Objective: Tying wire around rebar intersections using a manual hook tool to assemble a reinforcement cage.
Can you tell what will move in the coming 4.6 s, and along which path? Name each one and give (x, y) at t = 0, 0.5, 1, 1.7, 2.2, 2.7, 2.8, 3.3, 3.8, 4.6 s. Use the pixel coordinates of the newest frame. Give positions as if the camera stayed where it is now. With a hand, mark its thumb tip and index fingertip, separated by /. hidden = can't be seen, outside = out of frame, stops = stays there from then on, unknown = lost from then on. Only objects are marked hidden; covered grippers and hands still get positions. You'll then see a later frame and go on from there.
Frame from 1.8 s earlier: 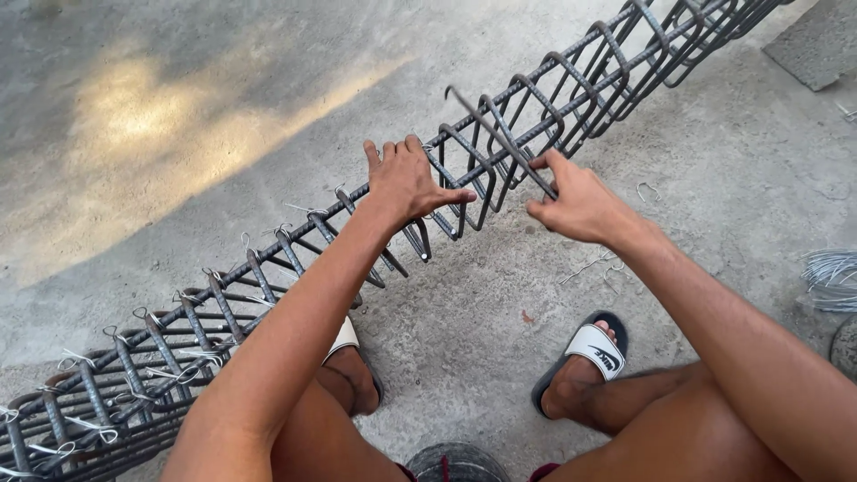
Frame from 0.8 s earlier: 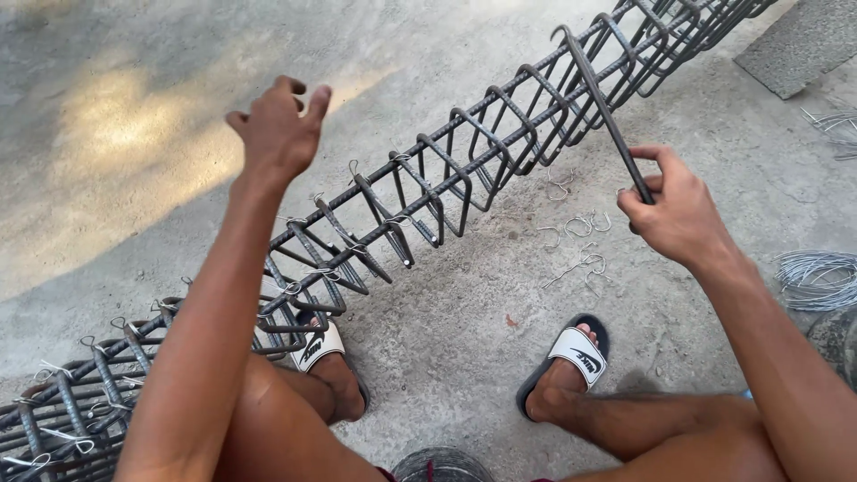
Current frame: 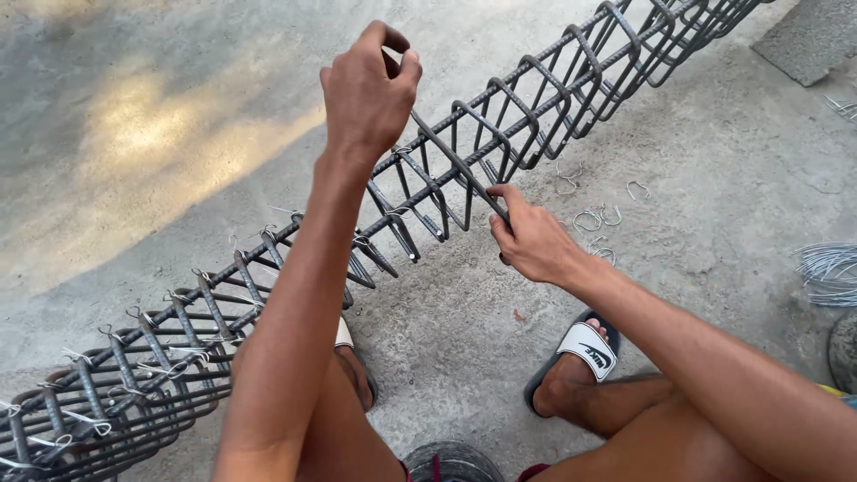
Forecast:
metal rebar tying hook with T-handle: (458, 163) (446, 168) (450, 161) (456, 155) (466, 174) (494, 172) (492, 170) (524, 130) (504, 139) (751, 150)
left hand: (413, 54)/(410, 50) (401, 61)/(394, 55) (395, 63)/(390, 58) (401, 65)/(397, 59) (405, 66)/(399, 60) (397, 69)/(393, 67) (396, 69)/(392, 68) (483, 179)/(446, 109) (489, 180)/(446, 121) (539, 217)/(524, 216)
right hand: (496, 216)/(491, 192) (491, 210)/(478, 199) (501, 203)/(486, 188) (501, 198)/(484, 181) (518, 209)/(502, 194) (550, 209)/(534, 192) (552, 207)/(532, 187) (575, 193)/(556, 165) (550, 193)/(532, 166) (756, 213)/(766, 188)

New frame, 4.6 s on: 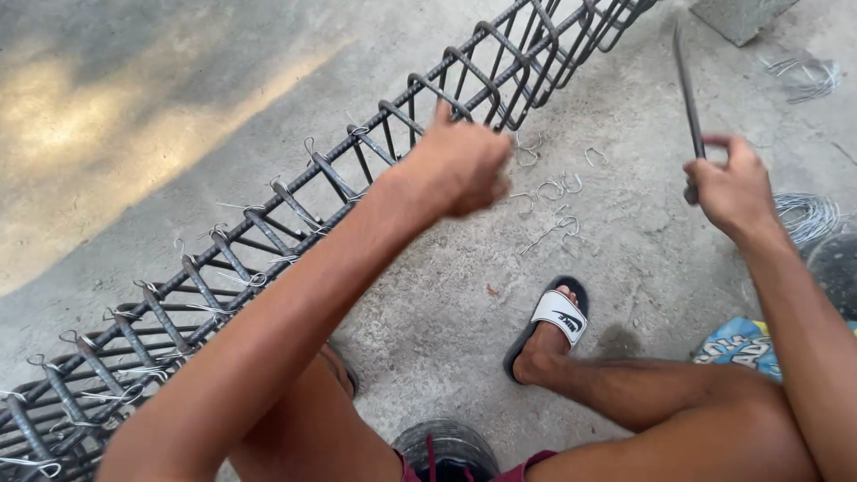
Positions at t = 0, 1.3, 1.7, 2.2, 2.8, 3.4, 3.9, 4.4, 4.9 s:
metal rebar tying hook with T-handle: (690, 107) (597, 197) (581, 219) (570, 216) (574, 220) (562, 261) (618, 248) (630, 247) (615, 232)
short piece of silver tie wire: hidden (506, 287) (503, 281) (508, 276) (507, 279) (504, 264) (517, 298) (513, 304) (514, 325)
left hand: (494, 189)/(479, 189) (513, 289)/(516, 292) (505, 282)/(509, 287) (511, 274)/(514, 281) (510, 278)/(512, 283) (511, 251)/(514, 257) (521, 304)/(531, 308) (527, 310)/(535, 315) (524, 327)/(532, 331)
right hand: (697, 168)/(704, 143) (610, 233)/(611, 221) (602, 243)/(604, 246) (588, 245)/(589, 243) (591, 248)/(594, 247) (612, 262)/(590, 273) (648, 306)/(653, 294) (636, 304)/(653, 308) (629, 271)/(634, 259)

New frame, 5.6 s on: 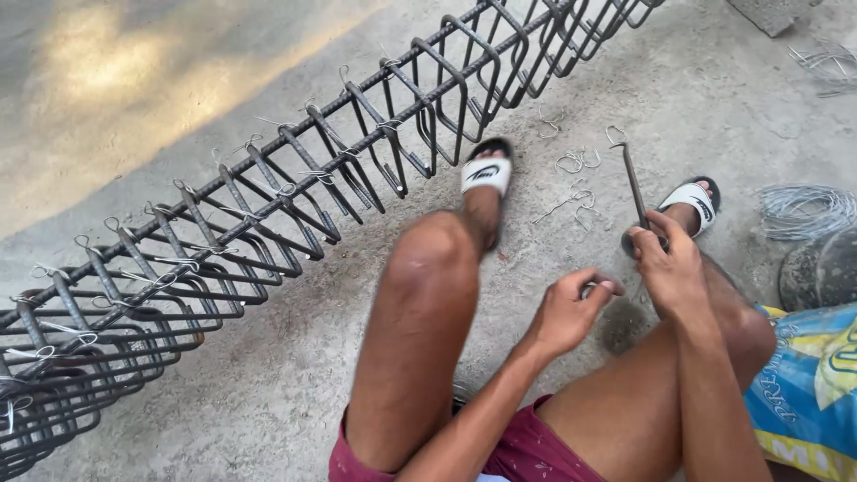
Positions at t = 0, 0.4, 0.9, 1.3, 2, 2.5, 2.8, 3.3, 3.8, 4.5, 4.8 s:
metal rebar tying hook with T-handle: (636, 194) (656, 128) (623, 62) (620, 32) (644, 18) (649, 12) (578, 12) outside (505, 9) (471, 68) (463, 89)
short piece of silver tie wire: hidden hidden hidden hidden (590, 77) (593, 69) (530, 73) (500, 28) (482, 45) (473, 121) (473, 137)
left hand: (609, 289)/(619, 295) (676, 174)/(694, 187) (578, 63)/(603, 60) (574, 25)/(595, 20) (567, 46)/(593, 44) (591, 83)/(563, 109) (519, 76)/(507, 101) (480, 12)/(465, 41) (467, 28)/(448, 54) (455, 118)/(437, 153) (448, 134)/(443, 172)
right hand: (638, 233)/(646, 217) (683, 230)/(655, 192) (577, 139)/(588, 150) (587, 90)/(576, 107) (586, 89)/(581, 110) (599, 81)/(592, 109) (544, 79)/(541, 66) (525, 27)/(505, 73) (506, 43)/(502, 92) (490, 115)/(501, 155) (483, 128)/(507, 161)

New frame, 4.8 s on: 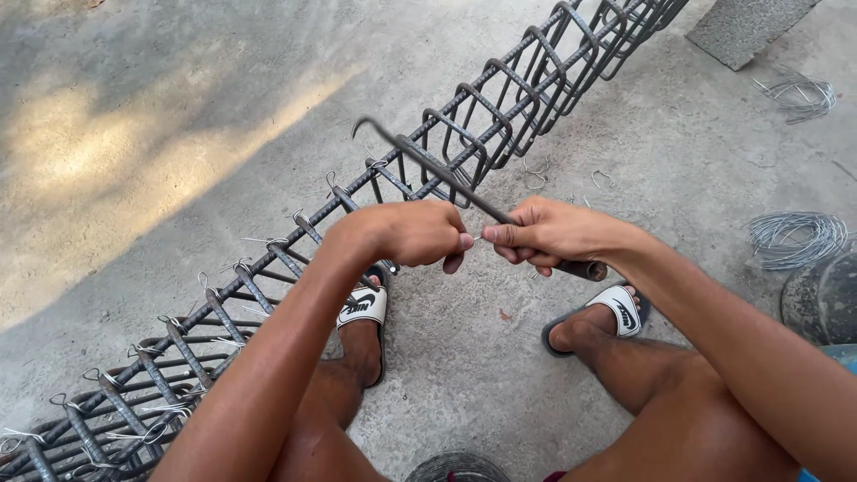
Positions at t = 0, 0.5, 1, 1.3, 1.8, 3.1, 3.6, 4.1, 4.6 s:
metal rebar tying hook with T-handle: (462, 190) (486, 155) (493, 146) (499, 141) (469, 154) (488, 182) (464, 173) (461, 150) (470, 186)
short piece of silver tie wire: (477, 238) (483, 214) (477, 194) (478, 185) (462, 206) (497, 231) (480, 223) (457, 185) (466, 216)
left hand: (451, 239)/(449, 275) (458, 207)/(460, 238) (448, 173)/(441, 206) (446, 162)/(438, 194) (445, 184)/(430, 236) (495, 229)/(434, 257) (480, 225)/(425, 251) (425, 192)/(434, 197) (386, 203)/(386, 203)
right hand: (487, 229)/(515, 260) (502, 202)/(516, 237) (504, 196)/(508, 227) (505, 189)/(507, 220) (484, 203)/(483, 229) (505, 227)/(507, 256) (488, 224)/(500, 246) (487, 195)/(481, 198) (497, 226)/(490, 215)

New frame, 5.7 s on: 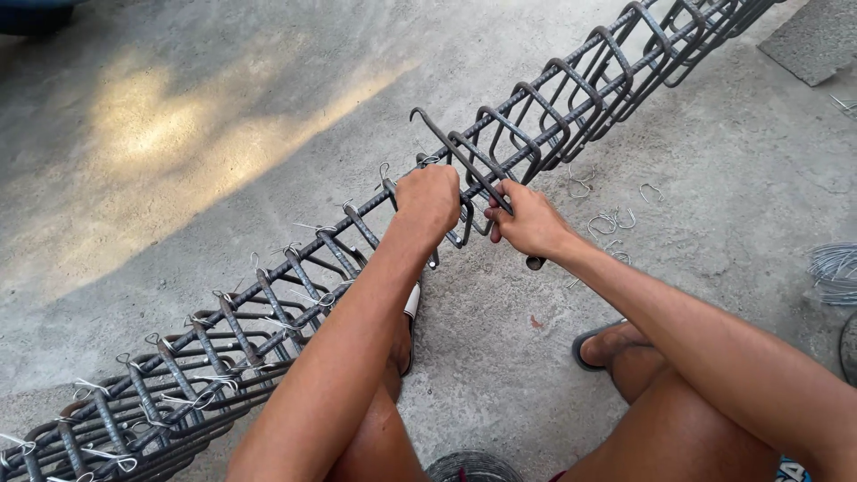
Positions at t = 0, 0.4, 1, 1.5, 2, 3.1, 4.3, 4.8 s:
metal rebar tying hook with T-handle: (471, 170) (471, 177) (465, 179) (457, 178) (449, 161) (446, 147) (507, 150) (574, 212)
short piece of silver tie wire: (483, 198) (482, 204) (474, 206) (467, 203) (467, 199) hidden hidden hidden
left hand: (444, 198)/(443, 199) (442, 200)/(438, 198) (434, 196)/(433, 192) (432, 202)/(430, 205) (433, 199)/(436, 202) (462, 218)/(440, 212) (485, 181)/(441, 201) (456, 177)/(444, 182)
right hand: (488, 217)/(489, 213) (491, 217)/(492, 213) (483, 214)/(485, 207) (478, 210)/(482, 204) (479, 202)/(476, 195) (473, 191)/(466, 188) (524, 194)/(525, 187) (618, 244)/(627, 260)

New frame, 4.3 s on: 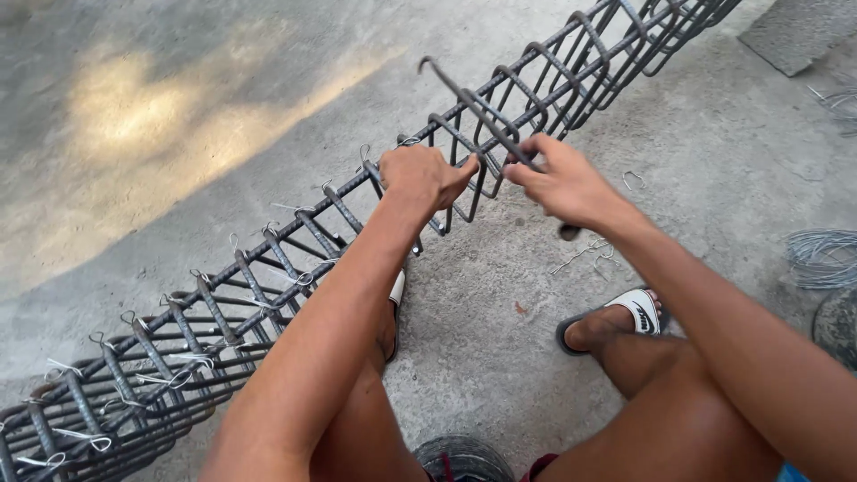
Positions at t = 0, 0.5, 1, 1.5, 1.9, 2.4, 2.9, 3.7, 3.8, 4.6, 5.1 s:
metal rebar tying hook with T-handle: (493, 129) (559, 190) (539, 226) (526, 220) (537, 211) (555, 207) (559, 223) (553, 221) (551, 228) (512, 252) (517, 246)
left hand: (471, 161)/(428, 183) (443, 158)/(430, 162) (449, 153)/(419, 192) (470, 166)/(436, 173) (474, 153)/(443, 165) (475, 148)/(444, 166) (468, 146)/(443, 164) (473, 151)/(446, 168) (476, 152)/(446, 170) (468, 161)/(427, 171) (464, 163)/(444, 180)
right hand: (509, 172)/(511, 167) (601, 220)/(611, 237) (574, 246)/(582, 249) (563, 225)/(559, 226) (585, 227)/(571, 210) (584, 221)/(584, 207) (586, 247)/(599, 240) (573, 247)/(586, 236) (570, 244)/(583, 239) (549, 359)/(538, 278) (558, 373)/(549, 267)

